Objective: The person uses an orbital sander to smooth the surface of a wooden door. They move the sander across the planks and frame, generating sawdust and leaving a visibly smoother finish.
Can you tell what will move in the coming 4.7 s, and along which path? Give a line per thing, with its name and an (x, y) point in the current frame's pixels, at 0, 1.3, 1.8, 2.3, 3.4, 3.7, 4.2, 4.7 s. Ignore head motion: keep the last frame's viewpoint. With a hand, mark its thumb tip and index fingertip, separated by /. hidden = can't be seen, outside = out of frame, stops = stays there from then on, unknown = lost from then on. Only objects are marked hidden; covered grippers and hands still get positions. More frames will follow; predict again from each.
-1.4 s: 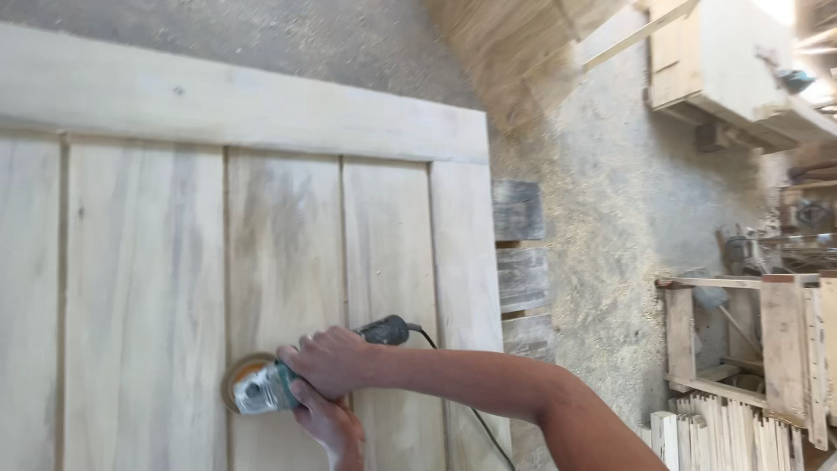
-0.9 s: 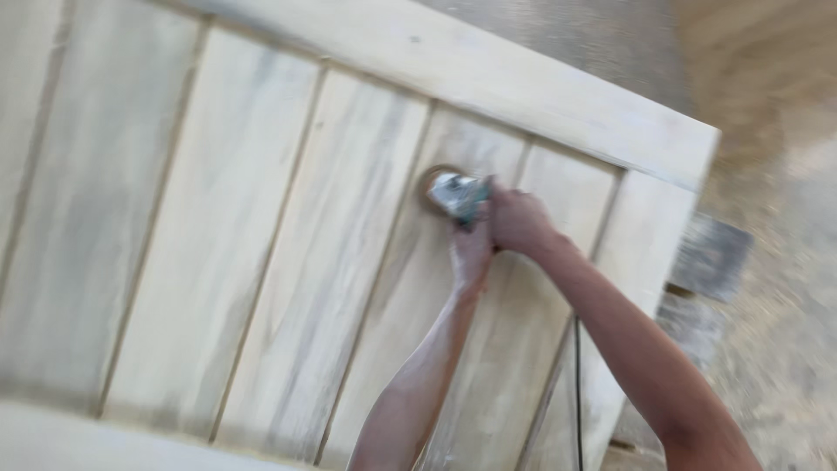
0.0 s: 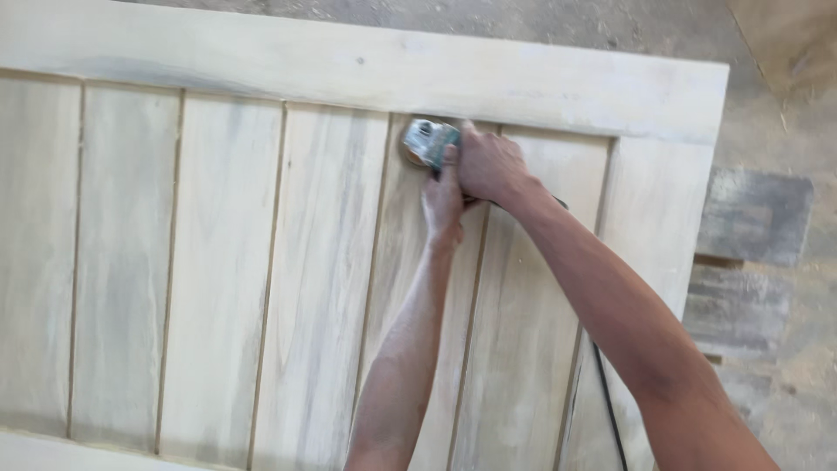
teal corded sander with orange disc: (442, 148) (423, 149) (569, 222) (523, 430) (493, 414) (529, 329) (573, 244) outside
left hand: (454, 146)/(458, 151) (423, 158)/(427, 156) (581, 228)/(553, 224) (536, 430)/(528, 404) (504, 420)/(500, 392) (540, 343)/(529, 319) (583, 253)/(567, 252) outside/(476, 459)
right hand: (460, 159)/(474, 140) (431, 168)/(445, 136) (567, 248)/(589, 216) (537, 433)/(541, 403) (516, 407)/(512, 373) (542, 341)/(546, 315) (557, 273)/(592, 241) outside/(484, 451)

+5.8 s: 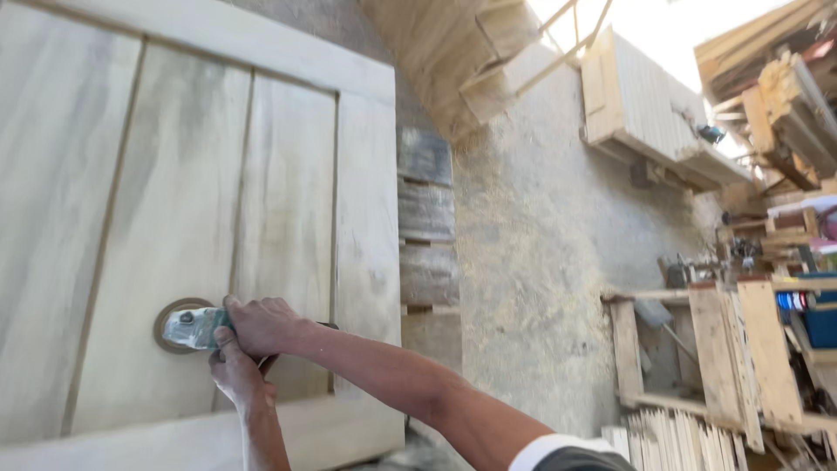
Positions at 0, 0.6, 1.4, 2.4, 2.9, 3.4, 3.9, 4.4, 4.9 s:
teal corded sander with orange disc: (217, 330) (254, 322) (148, 364) (215, 248) (201, 356) (182, 337) (186, 377) (247, 174) (242, 152)
left hand: (220, 324)/(235, 322) (250, 329)/(255, 329) (148, 363)/(170, 363) (219, 247)/(223, 251) (209, 352)/(210, 349) (183, 340)/(192, 335) (196, 373)/(201, 364) (252, 171)/(255, 188) (246, 151)/(253, 168)
right hand: (230, 335)/(245, 320) (256, 339)/(263, 313) (148, 373)/(158, 347) (229, 256)/(230, 233) (222, 350)/(218, 319) (198, 336)/(195, 307) (206, 363)/(201, 337) (254, 185)/(267, 170) (248, 167)/(261, 154)

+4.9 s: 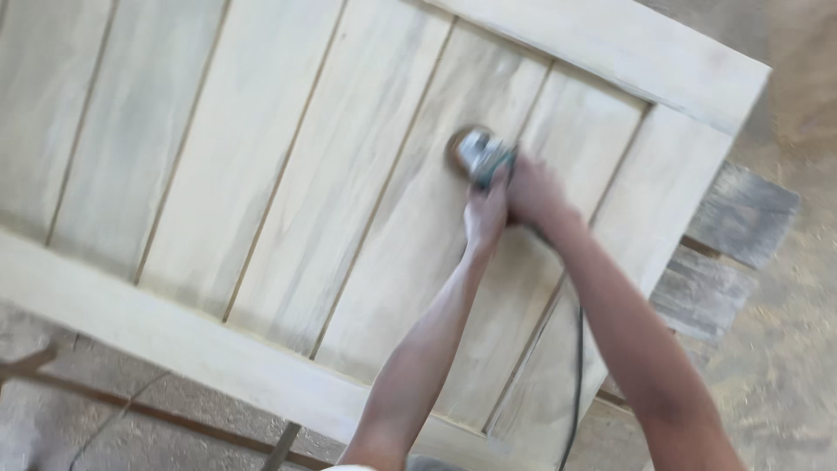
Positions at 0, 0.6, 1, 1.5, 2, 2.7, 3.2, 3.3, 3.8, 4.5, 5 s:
teal corded sander with orange disc: (492, 164) (427, 177) (497, 56) (496, 115) (488, 38) (508, 205) (481, 266) (501, 233) (536, 163) (483, 309) (497, 261)
left hand: (499, 172)/(493, 179) (436, 180)/(437, 181) (505, 50)/(492, 79) (510, 109)/(490, 123) (498, 35)/(486, 62) (516, 214)/(505, 211) (489, 275)/(481, 261) (514, 237)/(501, 230) (543, 173)/(530, 185) (495, 318)/(489, 302) (509, 275)/(493, 272)
right hand: (493, 185)/(510, 168) (438, 186)/(452, 165) (491, 75)/(513, 63) (495, 130)/(518, 107) (479, 59)/(497, 47) (512, 227)/(534, 191) (493, 284)/(499, 247) (516, 250)/(524, 215) (526, 186)/(552, 170) (498, 317)/(504, 288) (493, 286)/(520, 264)

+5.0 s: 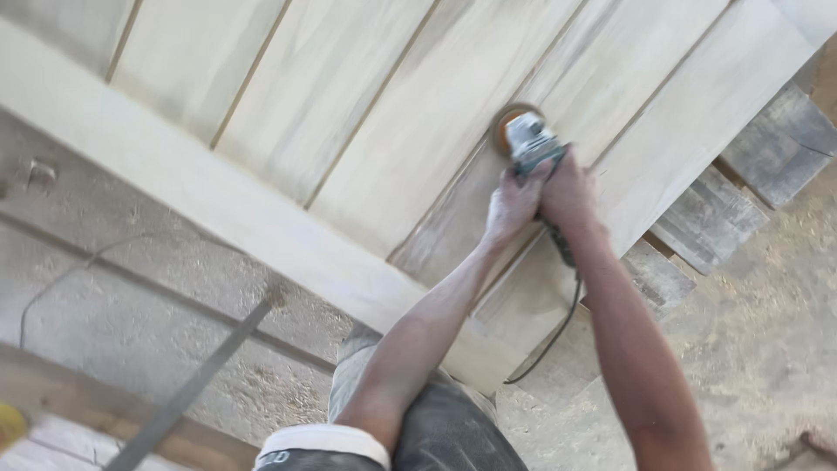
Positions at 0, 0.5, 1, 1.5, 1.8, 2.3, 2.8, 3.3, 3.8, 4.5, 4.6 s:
teal corded sander with orange disc: (538, 154) (419, 236) (454, 256) (480, 264) (522, 218) (458, 265) (460, 267) (449, 271) (469, 252) (438, 205) (431, 204)
left hand: (550, 165)/(524, 174) (422, 239)/(419, 240) (459, 267)/(448, 260) (491, 274)/(481, 272) (530, 235)/(513, 242) (465, 273)/(457, 270) (465, 271)/(457, 268) (455, 275)/(449, 270) (479, 261)/(473, 256) (447, 228)/(454, 219) (437, 217)/(445, 219)
right hand: (529, 176)/(560, 160) (419, 245)/(439, 230) (454, 275)/(471, 253) (486, 286)/(503, 261) (523, 245)/(539, 232) (464, 279)/(474, 264) (460, 282)/(476, 260) (452, 288)/(467, 265) (476, 263)/(489, 247) (426, 253)/(429, 244) (403, 258)/(407, 249)

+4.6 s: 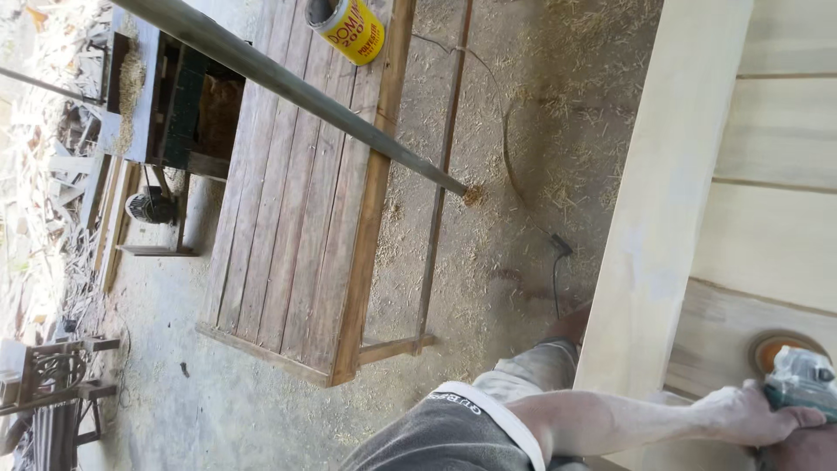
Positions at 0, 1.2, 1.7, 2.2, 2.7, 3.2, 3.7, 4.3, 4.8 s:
teal corded sander with orange disc: (804, 394) outside outside outside outside outside (716, 453) outside outside
left hand: (819, 416)/(758, 402) outside outside outside outside outside outside/(707, 466) outside outside
right hand: (686, 365)/(689, 363) outside outside outside outside outside outside outside outside

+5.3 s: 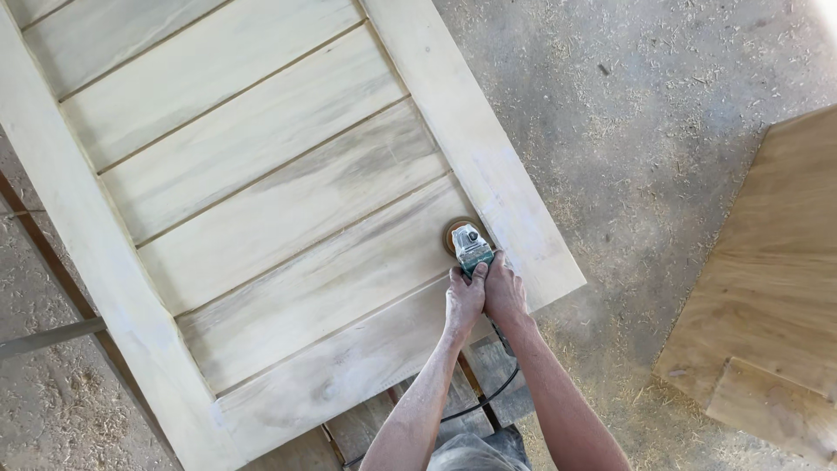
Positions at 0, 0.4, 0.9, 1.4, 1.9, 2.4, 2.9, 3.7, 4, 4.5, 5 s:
teal corded sander with orange disc: (476, 258) (487, 261) (242, 333) (303, 301) (464, 226) (462, 240) (274, 357) (384, 319) (439, 292) (452, 277) (454, 278)
left hand: (481, 263)/(468, 270) (488, 271)/(468, 276) (238, 342)/(255, 346) (301, 301)/(309, 309) (475, 233)/(460, 243) (463, 244)/(446, 262) (269, 363)/(294, 366) (396, 326)/(389, 329) (446, 295)/(434, 303) (457, 283)/(442, 296) (459, 287)/(442, 300)
right hand: (470, 275)/(495, 259) (484, 285)/(503, 266) (259, 349)/(263, 320) (321, 310)/(325, 285) (474, 246)/(486, 227) (460, 262)/(474, 239) (293, 363)/(298, 337) (401, 344)/(407, 311) (449, 309)/(460, 288) (454, 300)/(467, 282) (455, 302)/(467, 287)

